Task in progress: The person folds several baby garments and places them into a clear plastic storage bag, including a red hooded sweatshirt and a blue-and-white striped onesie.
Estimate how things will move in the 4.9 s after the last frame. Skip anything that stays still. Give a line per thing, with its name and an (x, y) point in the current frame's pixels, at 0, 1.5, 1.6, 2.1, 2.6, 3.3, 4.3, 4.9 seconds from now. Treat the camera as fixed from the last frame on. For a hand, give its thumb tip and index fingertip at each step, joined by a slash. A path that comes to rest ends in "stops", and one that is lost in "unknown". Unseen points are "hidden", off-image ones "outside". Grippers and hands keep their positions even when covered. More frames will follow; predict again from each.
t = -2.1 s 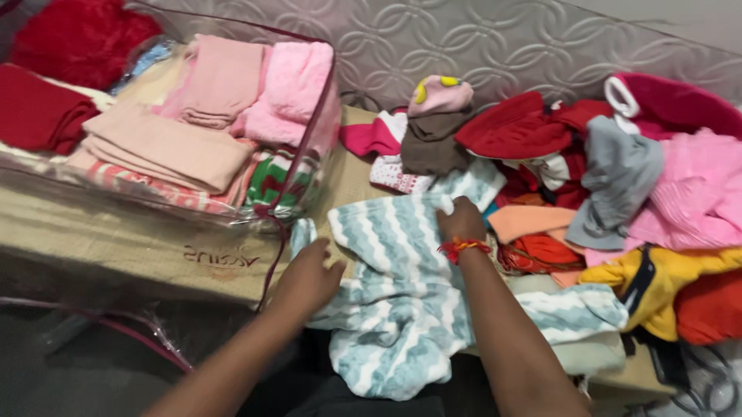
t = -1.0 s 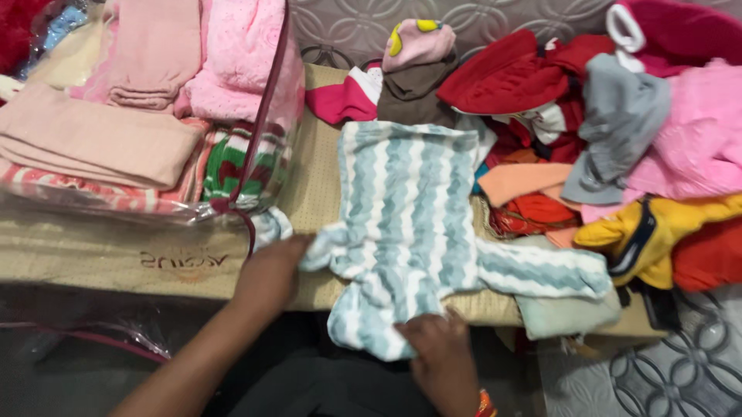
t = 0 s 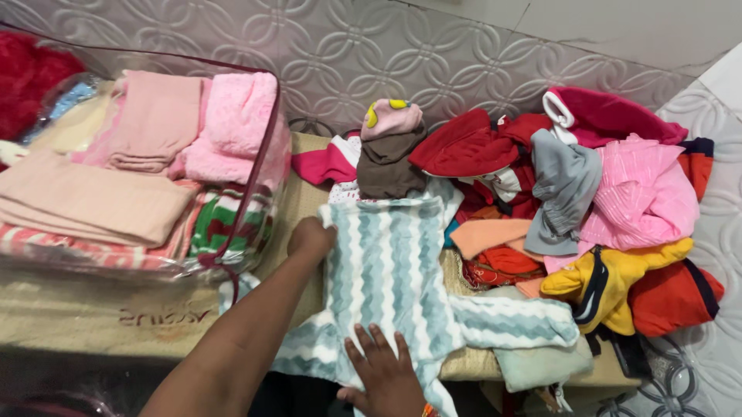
blue-and-white striped hooded top: (386, 301) (392, 291) (393, 296) (394, 303) (391, 297) (389, 287) (385, 291) (380, 282)
left hand: (333, 228)/(319, 233) (303, 314)/(279, 318) (313, 324)/(288, 318) (216, 306)/(233, 275) (297, 225)/(297, 219) (354, 349)/(361, 300) (358, 278)/(360, 241) (456, 373)/(453, 316)
right hand: (340, 397)/(350, 341) (330, 281)/(342, 253) (328, 285)/(340, 257) (331, 290)/(350, 263) (360, 282)/(348, 270) (443, 306)/(457, 285) (413, 289)/(429, 267) (543, 300)/(552, 302)

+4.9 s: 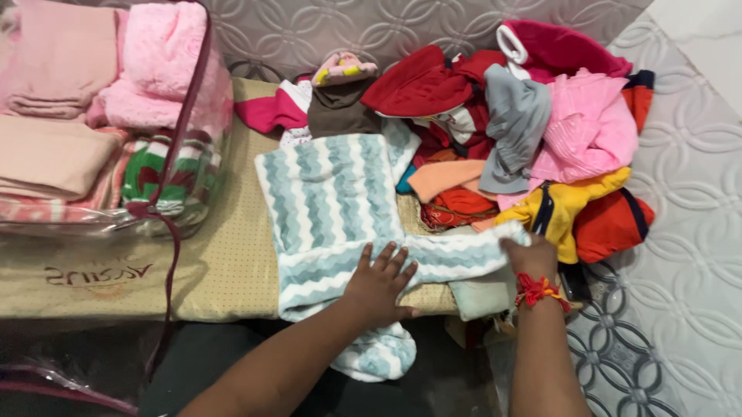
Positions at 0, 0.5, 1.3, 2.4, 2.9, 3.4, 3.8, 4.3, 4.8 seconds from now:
blue-and-white striped hooded top: (339, 234) (338, 237) (330, 238) (334, 237) (337, 235) (344, 241) (339, 235) (338, 224) (335, 220)
left hand: (415, 313)/(412, 261) (320, 209)/(336, 227) (303, 281)/(311, 251) (322, 271)/(325, 266) (373, 372)/(397, 324) (397, 283)/(392, 277) (348, 243)/(355, 239) (316, 219)/(306, 223) (342, 324)/(358, 261)
right hand: (498, 240)/(507, 242) (350, 249)/(365, 227) (357, 260)/(374, 231) (401, 225)/(386, 227) (436, 330)/(436, 330) (375, 342)/(404, 328) (388, 331)/(386, 304) (367, 256)/(378, 243) (373, 251)/(384, 238)

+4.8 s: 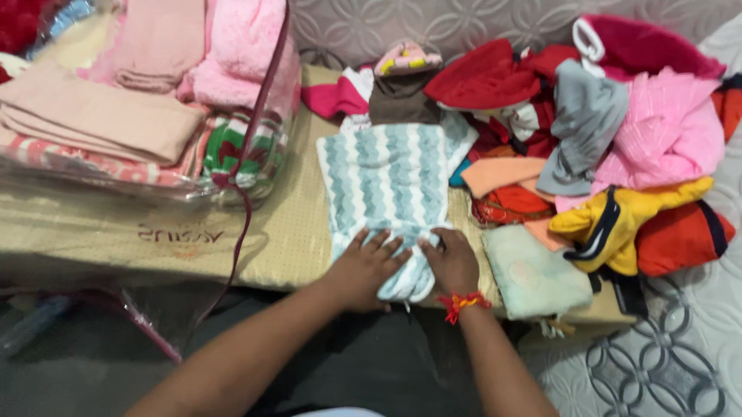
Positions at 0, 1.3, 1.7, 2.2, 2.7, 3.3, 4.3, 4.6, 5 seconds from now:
blue-and-white striped hooded top: (388, 208) (380, 236) (373, 204) (385, 190) (381, 204) (376, 201) (371, 207) (367, 200) (384, 204)
left hand: (387, 310)/(409, 251) (303, 296)/(334, 277) (328, 183)/(327, 180) (344, 167)/(321, 154) (377, 168)/(376, 167) (367, 161)/(363, 153) (378, 158)/(371, 149) (376, 172)/(373, 151) (335, 175)/(321, 160)
right hand: (423, 243)/(435, 232) (384, 321)/(361, 288) (406, 224)/(397, 186) (402, 198)/(419, 184) (413, 157)/(414, 152) (384, 180)/(374, 171) (381, 188)/(381, 189) (383, 160)/(387, 152) (435, 201)/(458, 195)

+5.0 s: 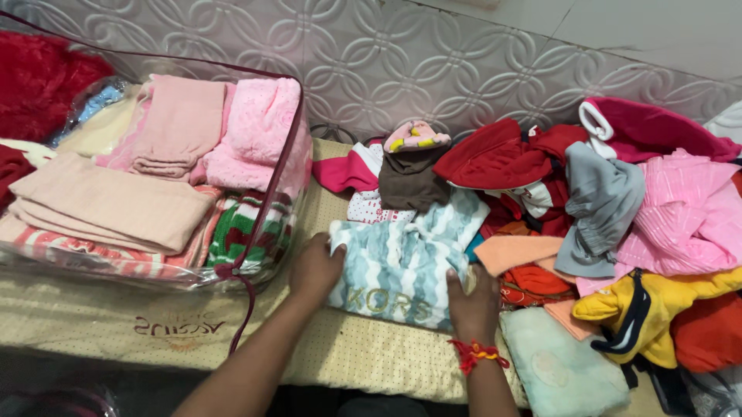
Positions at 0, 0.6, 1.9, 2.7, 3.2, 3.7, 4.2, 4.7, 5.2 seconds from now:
blue-and-white striped hooded top: (397, 275) (392, 264) (391, 292) (390, 293) (389, 236) (234, 197) (373, 310) (374, 290) (374, 290)
blue-and-white striped pants: (454, 217) (454, 217) (454, 217) (454, 217) (454, 217) (454, 217) (454, 217) (454, 217) (432, 215)
left hand: (345, 246)/(331, 231) (339, 235)/(324, 235) (366, 310)/(370, 276) (349, 289)/(316, 275) (322, 261)/(327, 227) (145, 214)/(142, 204) (307, 299)/(311, 289) (392, 332)/(391, 292) (406, 346)/(402, 296)
right hand: (449, 270)/(472, 262) (444, 249)/(455, 260) (417, 316)/(415, 302) (442, 284)/(446, 291) (444, 248)/(436, 220) (334, 189)/(321, 181) (440, 330)/(439, 315) (437, 245)/(441, 254) (442, 201)/(434, 202)

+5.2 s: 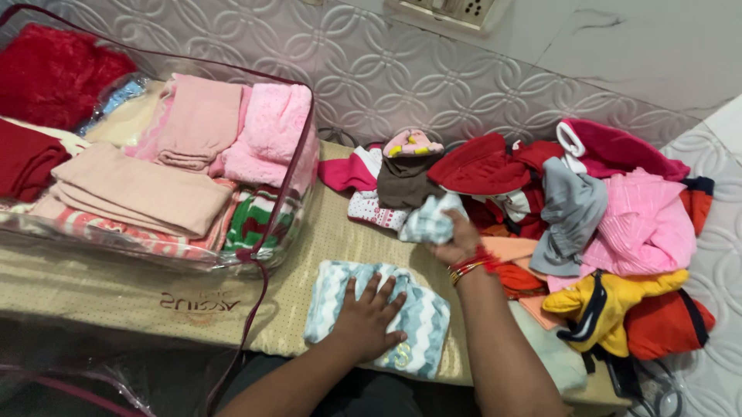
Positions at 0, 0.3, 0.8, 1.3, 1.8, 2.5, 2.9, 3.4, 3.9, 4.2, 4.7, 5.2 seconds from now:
blue-and-white striped pants: (434, 220) (464, 243) (399, 336) (417, 339) (431, 341) (413, 347) (395, 333) (448, 324) (431, 330) (434, 317) (428, 306) (426, 308)
left hand: (405, 336)/(403, 292) (401, 294)/(402, 277) (338, 237)/(364, 241) (303, 323)/(281, 303) (322, 343)/(337, 325) (298, 330)/(303, 326) (306, 300)/(300, 299) (333, 320)/(321, 308) (346, 296)/(321, 291) (345, 282)/(321, 272) (446, 327)/(438, 280) (450, 338)/(430, 287)
right hand: (443, 209)/(435, 209) (506, 246)/(478, 213) (470, 407)/(465, 382) (513, 322)/(524, 306) (408, 371)/(401, 346) (507, 379)/(505, 358) (474, 328)/(489, 309) (547, 295)/(550, 287) (515, 309)/(523, 306) (535, 295)/(532, 307) (513, 299)/(515, 308) (520, 286)/(532, 283)

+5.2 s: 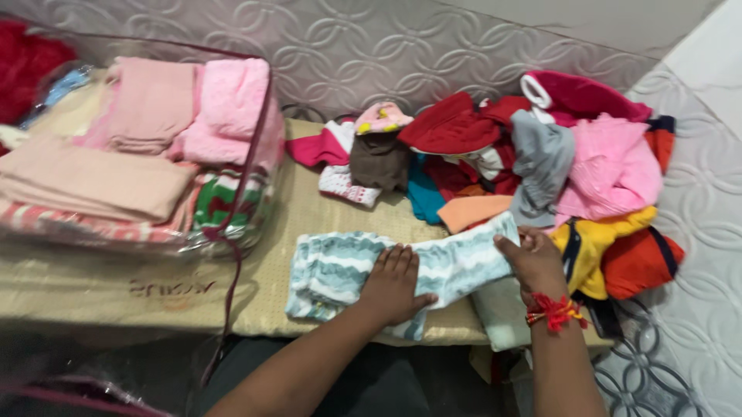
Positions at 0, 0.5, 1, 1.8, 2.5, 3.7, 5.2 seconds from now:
blue-and-white striped hooded top: (354, 303) (354, 303) (354, 303) (354, 303) (354, 303) (15, 24) (49, 88)
blue-and-white striped pants: (403, 269) (371, 262) (361, 263) (370, 277) (365, 268) (48, 37) (64, 98)
left hand: (433, 297)/(410, 251) (306, 243)/(313, 263) (326, 252)/(301, 250) (338, 246)/(312, 248) (356, 260)/(319, 226) (35, 61)/outside (99, 115)/(24, 91)
right hand: (498, 239)/(510, 236) (322, 278)/(337, 238) (355, 269)/(378, 235) (406, 271)/(414, 271) (365, 268)/(382, 241) (80, 2)/outside (36, 83)/(32, 69)

